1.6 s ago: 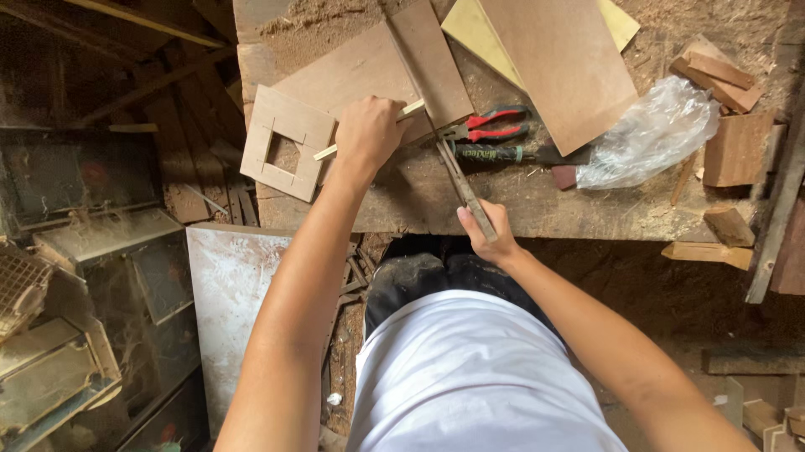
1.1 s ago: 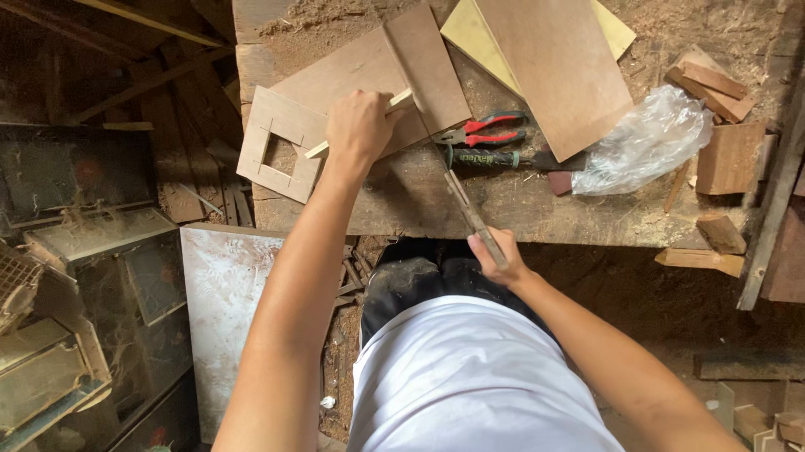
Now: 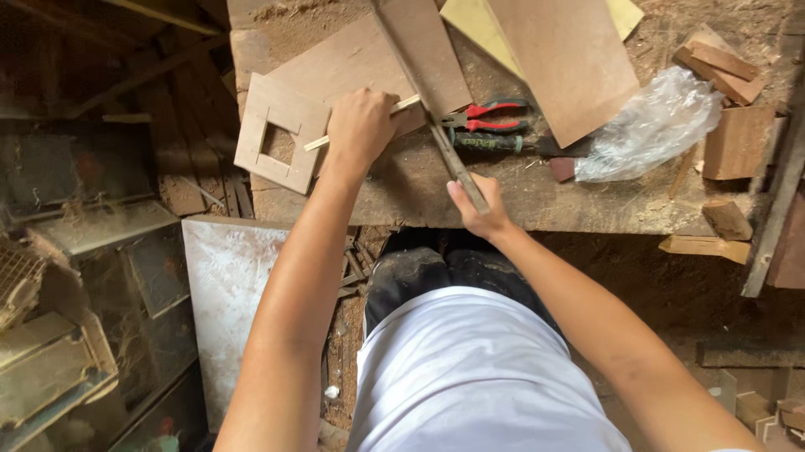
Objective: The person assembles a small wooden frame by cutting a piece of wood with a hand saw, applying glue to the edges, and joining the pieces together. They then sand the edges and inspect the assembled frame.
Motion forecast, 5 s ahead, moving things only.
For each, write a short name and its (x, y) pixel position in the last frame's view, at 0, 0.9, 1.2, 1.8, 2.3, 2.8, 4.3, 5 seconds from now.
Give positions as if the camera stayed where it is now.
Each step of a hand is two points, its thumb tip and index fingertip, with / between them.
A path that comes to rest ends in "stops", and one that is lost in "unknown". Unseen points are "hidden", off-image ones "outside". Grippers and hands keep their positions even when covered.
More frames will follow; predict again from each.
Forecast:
hand saw with wooden handle: (419, 98) (439, 141) (419, 95) (426, 108) (455, 133) (420, 100) (441, 111) (423, 106)
square plywood frame with cutout: (362, 124) (351, 111) (362, 123) (362, 126) (354, 111) (355, 111) (363, 127) (360, 119)
left hand: (409, 115)/(394, 109) (392, 81)/(379, 95) (402, 103)/(393, 101) (388, 114)/(399, 102) (409, 89)/(390, 87) (397, 96)/(388, 92) (390, 107)/(393, 106) (405, 109)/(391, 107)
right hand: (453, 187)/(463, 202) (482, 240)/(490, 253) (452, 187)/(462, 201) (460, 211)/(471, 225) (497, 235)/(508, 249) (454, 202)/(464, 218) (482, 210)/(493, 222) (459, 204)/(469, 215)

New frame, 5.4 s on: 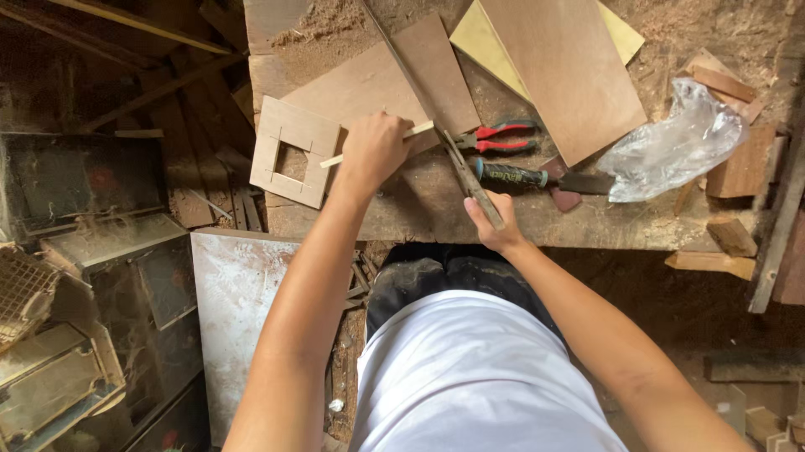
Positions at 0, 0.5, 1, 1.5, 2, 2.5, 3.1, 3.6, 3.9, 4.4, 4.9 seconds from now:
hand saw with wooden handle: (425, 108) (443, 130) (435, 148) (447, 118) (503, 87) (541, 66) stops
square plywood frame with cutout: (376, 147) (375, 134) (357, 125) (369, 153) (406, 166) (420, 175) (438, 181) (417, 191) (413, 191) (405, 191) (414, 187)
chisel with blue-capped handle: (543, 178) (543, 178) (543, 178) (543, 178) (543, 178) (543, 178) (543, 178) (562, 194) (550, 190) (569, 195) (561, 175)
left hand: (416, 137)/(406, 136) (415, 114)/(403, 115) (393, 93)/(385, 103) (402, 142)/(404, 132) (389, 141)/(388, 158) (407, 146)/(408, 157) (439, 172)/(440, 161) (427, 183)/(418, 172) (427, 180)/(417, 172) (442, 187)/(432, 176) (450, 180)/(436, 179)
right hand: (468, 200)/(479, 214) (488, 231)/(497, 242) (485, 245)/(493, 255) (474, 193)/(483, 203) (510, 181)/(525, 172) (613, 136)/(649, 134) (492, 159)/(490, 153) (494, 187)/(498, 161) (493, 188)/(496, 158) (532, 131)/(551, 118) (555, 108)/(559, 111)

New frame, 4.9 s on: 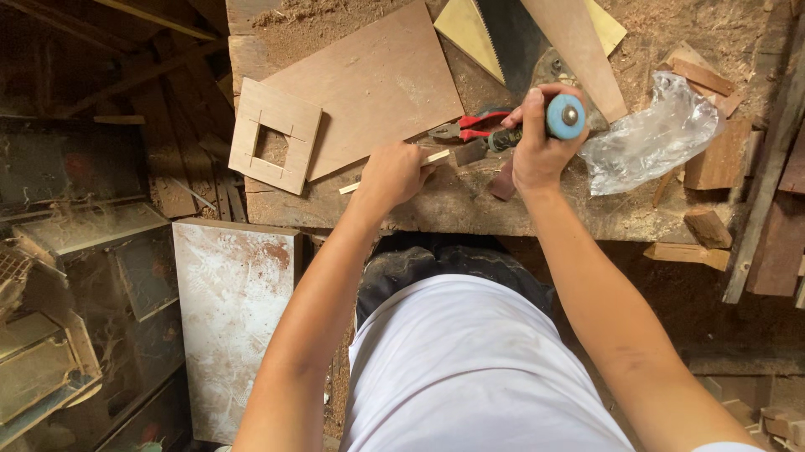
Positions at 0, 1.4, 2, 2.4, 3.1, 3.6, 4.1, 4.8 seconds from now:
chisel with blue-capped handle: (516, 134) (489, 133) (473, 146) (473, 144) (515, 147) (505, 150) (490, 149) (448, 193)
right hand: (533, 93)/(537, 96) (503, 95)/(509, 106) (479, 112)/(485, 124) (485, 103)/(483, 121) (536, 119)/(528, 128) (548, 116)/(540, 130) (506, 113)/(504, 130) (413, 194)/(431, 198)

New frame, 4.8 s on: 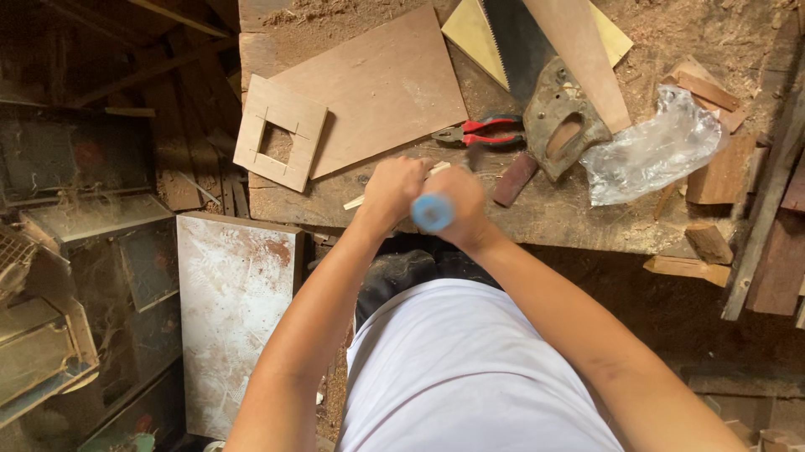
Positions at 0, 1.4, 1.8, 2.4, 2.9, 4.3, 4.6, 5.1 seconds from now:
square plywood frame with cutout: (396, 186) (390, 183) (395, 176) (399, 174) (400, 177) (378, 175) (372, 178) (379, 172)
chisel with blue-capped handle: (447, 192) (477, 167) (479, 175) (476, 171) (480, 169) (463, 165) hidden hidden
left hand: (426, 175)/(427, 170) (421, 180)/(416, 180) (423, 177)/(423, 175) (444, 187)/(427, 175) (502, 184)/(505, 161) (493, 150)/(503, 140) (502, 176)/(499, 127) (489, 161)/(488, 113)
right hand: (411, 192)/(429, 196) (460, 154)/(468, 161) (467, 163)/(476, 170) (454, 157)/(465, 164) (447, 168)/(455, 134) (402, 179)/(437, 43) (376, 174)/(397, 74) (373, 165)/(393, 65)

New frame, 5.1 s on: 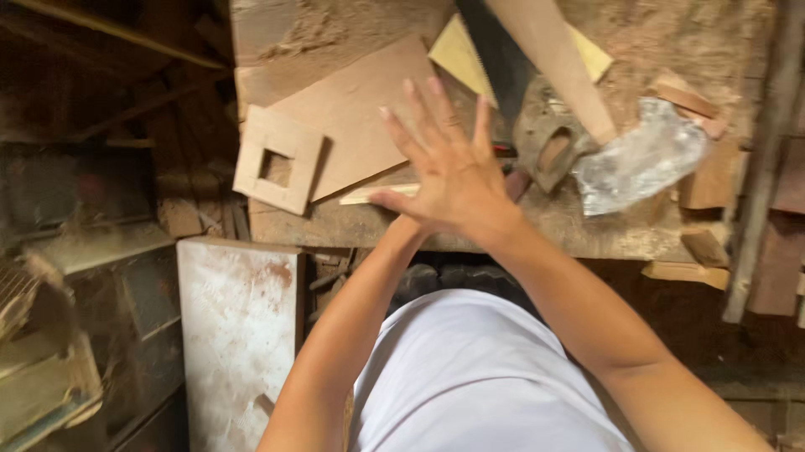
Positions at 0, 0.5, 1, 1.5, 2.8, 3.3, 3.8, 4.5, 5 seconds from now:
square plywood frame with cutout: (377, 193) (393, 194) (390, 198) (396, 194) (393, 188) (397, 191) (392, 200) stops
chisel with blue-capped handle: hidden hidden (460, 196) (482, 172) (474, 183) (476, 188) (466, 194) (460, 187) (452, 184)
left hand: (483, 180)/(481, 134) (429, 193)/(427, 181) (435, 193)/(431, 193) (425, 188)/(423, 190) (426, 185)/(426, 182) (431, 191)/(428, 188) (478, 202)/(475, 178) (489, 187)/(471, 192) (490, 177)/(494, 141)
right hand: (370, 189)/(387, 95) (428, 143)/(443, 149) (454, 195)/(444, 194) (511, 170)/(492, 173) (487, 183)/(470, 185) (484, 189)/(470, 192) (463, 192)/(452, 144) (612, 175)/(608, 176) (400, 171)/(419, 72)

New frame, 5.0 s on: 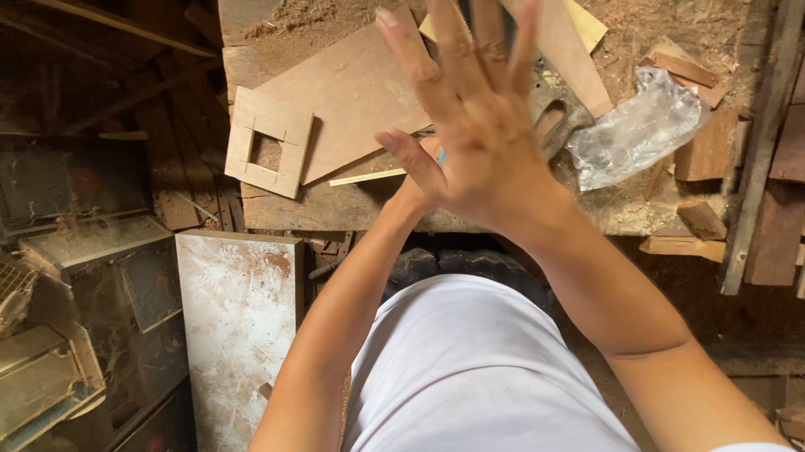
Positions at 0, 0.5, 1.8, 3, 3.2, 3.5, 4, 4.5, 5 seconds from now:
square plywood frame with cutout: (381, 177) (376, 175) (380, 176) (388, 178) (390, 178) (378, 158) (378, 152) (375, 159) (379, 163)
chisel with blue-capped handle: (441, 157) hidden (445, 170) (496, 147) (494, 138) (477, 138) (459, 132) (457, 137) (452, 150)
left hand: (480, 148)/(484, 112) (486, 161)/(477, 113) (404, 176)/(400, 162) (409, 169)/(392, 161) (413, 170)/(393, 159) (414, 162)/(393, 149) (421, 160)/(401, 147) (418, 163)/(399, 152) (421, 165)/(406, 159)
right hand: (381, 133)/(397, 27) (349, 157)/(372, 41) (443, 161)/(435, 159) (532, 136)/(517, 133) (555, 106)/(535, 117) (524, 96)/(507, 113) (485, 111)/(474, 122) (479, 124)/(468, 134) (469, 136)/(455, 144)

